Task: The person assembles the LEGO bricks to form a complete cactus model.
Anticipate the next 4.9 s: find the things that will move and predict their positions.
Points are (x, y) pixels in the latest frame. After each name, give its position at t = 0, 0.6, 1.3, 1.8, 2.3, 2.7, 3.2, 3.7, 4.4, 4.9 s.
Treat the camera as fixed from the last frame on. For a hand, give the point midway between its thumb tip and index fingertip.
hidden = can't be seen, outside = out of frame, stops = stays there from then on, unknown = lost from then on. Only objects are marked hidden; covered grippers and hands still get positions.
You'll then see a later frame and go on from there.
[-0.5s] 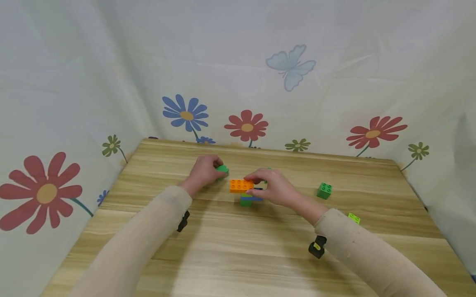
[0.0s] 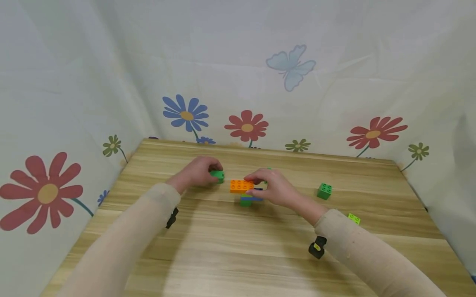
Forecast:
green square brick: (217, 177) (217, 177) (222, 173) (224, 175) (221, 176) (221, 176) (220, 175) (223, 171) (229, 177) (231, 179)
left hand: (217, 174) (218, 177) (220, 169) (221, 172) (217, 174) (217, 176) (218, 175) (221, 172) (227, 177) (229, 179)

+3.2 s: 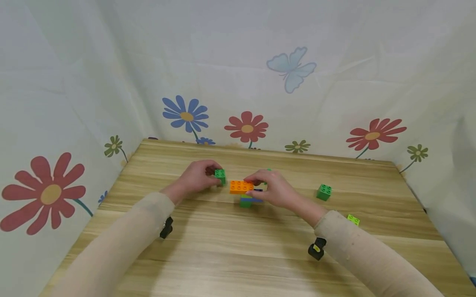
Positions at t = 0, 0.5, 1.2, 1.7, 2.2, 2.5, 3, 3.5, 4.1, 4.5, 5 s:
green square brick: (220, 176) (223, 172) (228, 178) (231, 180) (230, 180) (230, 179) stops
left hand: (218, 176) (221, 173) (227, 177) (228, 180) (228, 180) (228, 179) (228, 177) (221, 177) (222, 194) (232, 199) (240, 199)
right hand: (241, 187) (241, 187) (241, 187) (241, 188) (241, 187) (241, 187) (241, 188) (241, 188) (241, 188) (241, 186) (249, 182)

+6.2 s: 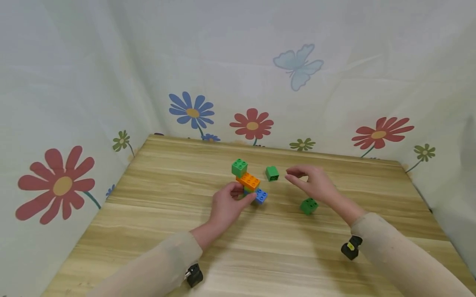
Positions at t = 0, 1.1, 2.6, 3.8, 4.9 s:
lime green flat brick: (357, 219) (357, 219) (357, 219) (356, 216) (290, 187)
right hand: (280, 174) (294, 172) (351, 213) (349, 215) (285, 188)

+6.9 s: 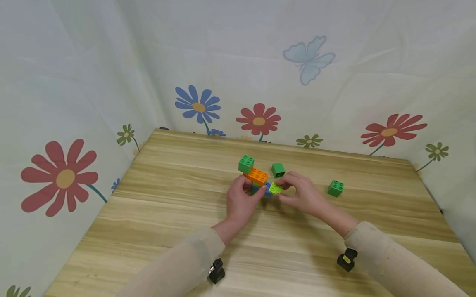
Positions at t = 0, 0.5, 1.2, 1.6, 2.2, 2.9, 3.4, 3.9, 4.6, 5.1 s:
right hand: (270, 191) (271, 191) (271, 192) (271, 191) (270, 191) (269, 191) (288, 186) (309, 193) (308, 195) (306, 197)

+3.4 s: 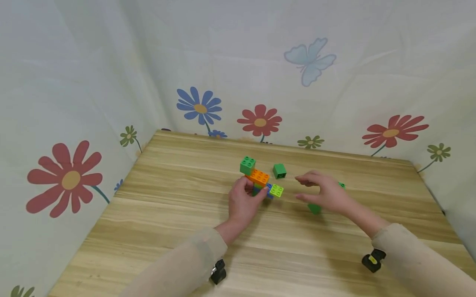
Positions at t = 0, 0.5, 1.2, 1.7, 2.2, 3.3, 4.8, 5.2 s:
green square brick: (315, 208) (315, 208) (315, 208) (315, 202) (311, 198) (281, 184) stops
right hand: (290, 187) (310, 194) (309, 196) (307, 197) (303, 193) (273, 182) (271, 186) (271, 186)

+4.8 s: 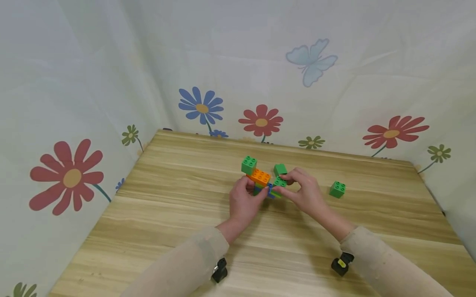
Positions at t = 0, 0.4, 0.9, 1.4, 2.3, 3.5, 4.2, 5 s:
green square brick: (280, 169) (280, 169) (280, 169) (280, 169) (280, 169) (294, 175) (294, 175) (290, 174)
right hand: (272, 185) (272, 186) (272, 185) (285, 166) (274, 166) (288, 171) stops

